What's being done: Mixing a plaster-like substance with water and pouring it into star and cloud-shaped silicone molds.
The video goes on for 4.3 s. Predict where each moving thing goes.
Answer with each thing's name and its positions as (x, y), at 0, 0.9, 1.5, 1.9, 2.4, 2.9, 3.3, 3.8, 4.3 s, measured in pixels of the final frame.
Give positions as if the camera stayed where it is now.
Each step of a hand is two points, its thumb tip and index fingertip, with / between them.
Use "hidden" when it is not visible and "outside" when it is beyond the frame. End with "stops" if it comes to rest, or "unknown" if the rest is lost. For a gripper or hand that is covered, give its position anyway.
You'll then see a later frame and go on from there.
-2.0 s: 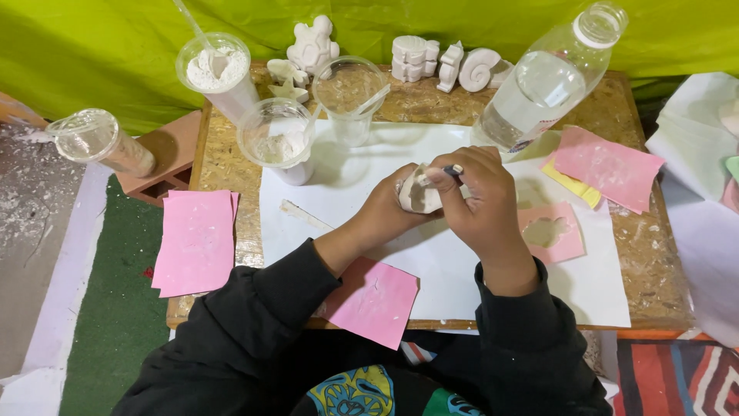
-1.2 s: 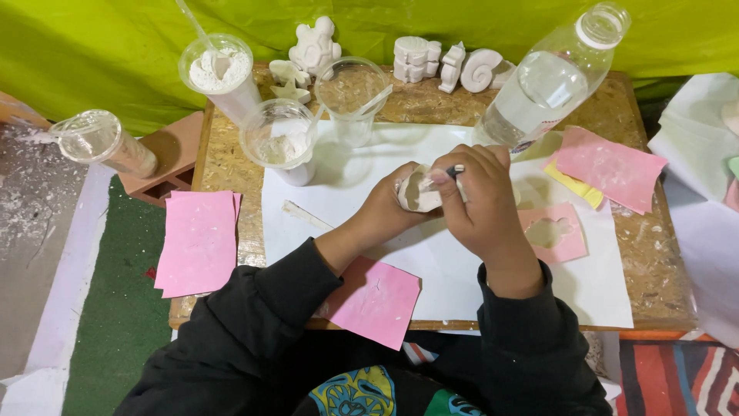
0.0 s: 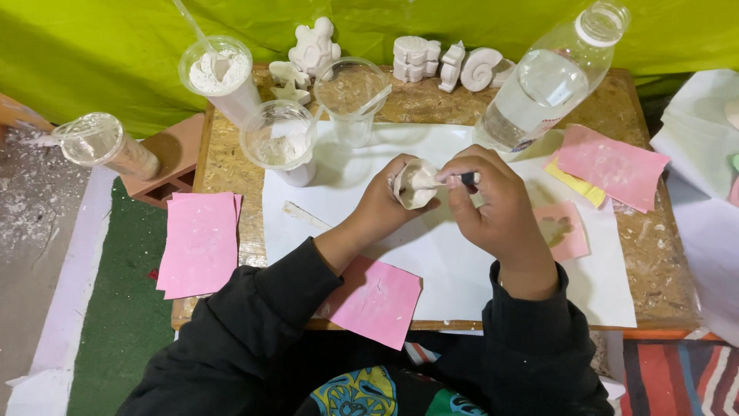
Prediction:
left hand: (439, 199)/(426, 170) (440, 200)/(428, 173) (436, 202)/(429, 175) (438, 204)/(430, 176) (438, 205)/(432, 176) (439, 205)/(433, 179) (438, 207)/(433, 181) (439, 207)/(434, 179) (440, 213)/(431, 187)
right hand: (450, 176)/(438, 178) (447, 178)/(436, 186) (440, 182)/(429, 192) (454, 177)/(441, 185) (439, 177)/(427, 185) (445, 170)/(432, 179) (444, 174)/(437, 183) (433, 187)/(455, 135) (677, 205)/(663, 211)

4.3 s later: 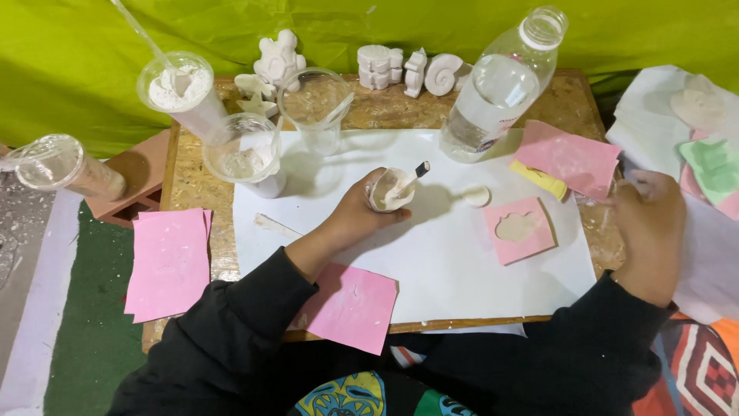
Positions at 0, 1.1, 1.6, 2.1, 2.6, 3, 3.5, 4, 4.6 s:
small plaster-coated mixing cup: (390, 191) (389, 192) (366, 177) (374, 175) (389, 192) (397, 201) (400, 201) stops
stirring stick with black end: (409, 179) (407, 180) (377, 164) (391, 163) (416, 190) (427, 201) (435, 207) (438, 211) (441, 217)
pink star silicone mold: hidden (636, 149) (523, 183) (405, 232) (407, 240) stops
left hand: (409, 215)/(399, 190) (409, 216)/(401, 188) (385, 197)/(370, 163) (371, 203)/(377, 157) (381, 208)/(396, 171) (375, 205)/(409, 176) (377, 183)/(404, 176) (377, 180)/(401, 171) (381, 186)/(402, 174)
right hand: (629, 191)/(618, 197) (661, 168)/(667, 171) (561, 192)/(593, 192) (432, 226)/(432, 204) (448, 209)/(457, 157) (431, 207)/(435, 196) (441, 209)/(442, 207) (454, 217)/(455, 216) (452, 227)/(459, 228)

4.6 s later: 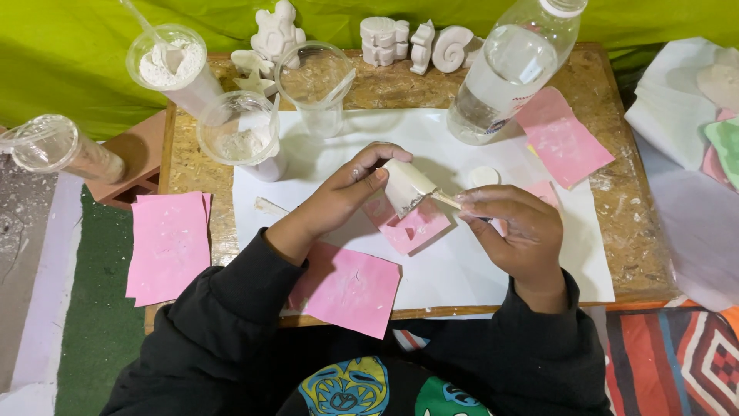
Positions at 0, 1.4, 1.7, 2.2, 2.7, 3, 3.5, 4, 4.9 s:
small plaster-coated mixing cup: (408, 186) (416, 195) (417, 197) (417, 198) (416, 199) (420, 200) (411, 192) stops
stirring stick with black end: (448, 201) (458, 221) (453, 218) (454, 222) (449, 223) (451, 224) (448, 223) (446, 220) (442, 219)
left hand: (385, 168)/(408, 155) (392, 183)/(413, 165) (392, 183)/(412, 167) (394, 186)/(414, 171) (394, 185)/(419, 163) (403, 183)/(420, 163) (399, 177)/(411, 152) (400, 183)/(413, 166) (396, 182)/(409, 166)
right hand: (460, 212)/(467, 213) (475, 237)/(475, 242) (462, 225)/(460, 231) (465, 232)/(462, 234) (459, 234)/(458, 237) (460, 231)/(458, 236) (466, 236)/(463, 240) (456, 226)/(452, 230) (451, 225)/(447, 231)

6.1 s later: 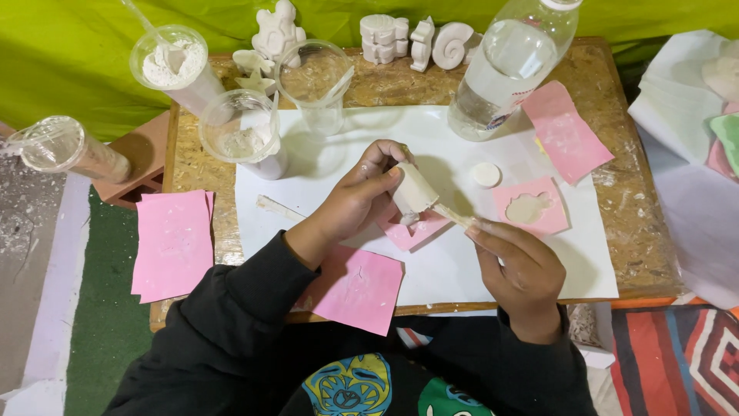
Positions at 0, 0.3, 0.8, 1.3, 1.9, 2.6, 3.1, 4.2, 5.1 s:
small plaster-coated mixing cup: (413, 190) (414, 190) (413, 188) (412, 187) (391, 165) (383, 159) (385, 161) (388, 164) (379, 154)
stirring stick with black end: (454, 216) (436, 217) (456, 206) (456, 216) (437, 216) (429, 213) (430, 214) (417, 191) (415, 191)
left hand: (398, 173)/(403, 157) (396, 169)/(399, 158) (394, 169)/(393, 158) (392, 170)/(390, 159) (367, 146)/(383, 129) (355, 143)/(366, 131) (358, 146)/(371, 130) (365, 150)/(371, 140) (349, 140)/(356, 128)
right hand: (475, 225)/(471, 231) (451, 223)/(444, 230) (473, 211)/(470, 218) (470, 222)/(471, 228) (474, 227)/(465, 230) (469, 217)/(452, 217) (467, 219)/(453, 219) (438, 200)/(431, 205) (445, 215)/(444, 210)

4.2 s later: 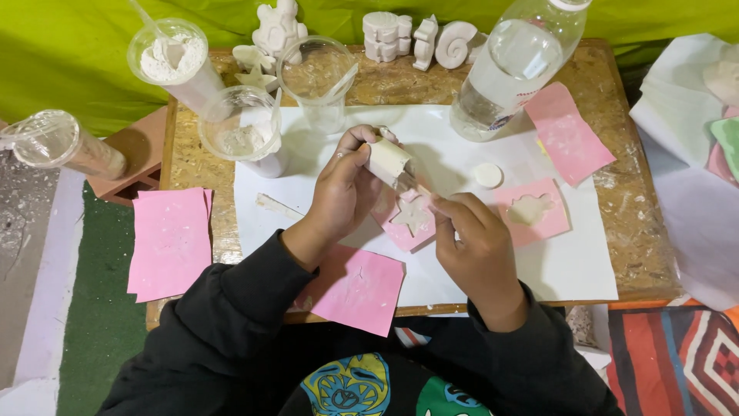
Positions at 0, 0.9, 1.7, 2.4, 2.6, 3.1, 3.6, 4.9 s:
small plaster-coated mixing cup: (390, 163) (382, 153) (367, 135) (375, 139) (374, 137) (373, 136) (374, 147) (378, 153)
stirring stick with black end: (420, 191) (418, 191) (435, 213) (435, 214) (439, 214) (434, 224) (436, 221) (439, 219)
left hand: (367, 149)/(374, 139) (351, 139)/(358, 126) (376, 159)/(362, 114) (390, 163)/(374, 122) (388, 161)/(370, 119) (387, 162)/(372, 119) (393, 170)/(373, 131) (388, 169)/(379, 131)
right hand: (441, 200)/(434, 205) (447, 215)/(446, 210) (475, 220)/(467, 220) (472, 225)/(463, 227) (476, 227)/(467, 230) (467, 240)/(459, 244) (469, 238)/(462, 243) (471, 232)/(467, 234)

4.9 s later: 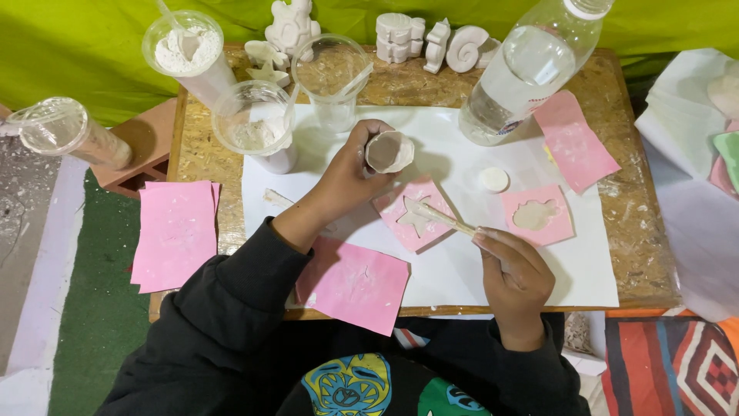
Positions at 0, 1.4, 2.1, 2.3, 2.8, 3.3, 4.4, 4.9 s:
small plaster-coated mixing cup: (389, 153) (405, 179) (402, 175) (403, 177) (395, 166) (383, 146) (383, 150) (379, 153)
stirring stick with black end: (448, 221) (438, 183) (433, 186) (424, 207) (425, 191) (453, 218) stops
left hand: (399, 169)/(391, 131) (410, 182)/(415, 146) (409, 172)/(400, 141) (401, 174)/(405, 143) (398, 172)/(392, 136) (388, 172)/(381, 135) (384, 177)/(375, 139) (378, 178)/(375, 139)
right hand: (480, 235)/(475, 237) (464, 194)/(457, 198) (460, 199)/(448, 201) (437, 217)/(433, 219) (460, 222)/(461, 218) (479, 238)/(482, 245) (484, 238)/(471, 242) (483, 238)/(473, 244)

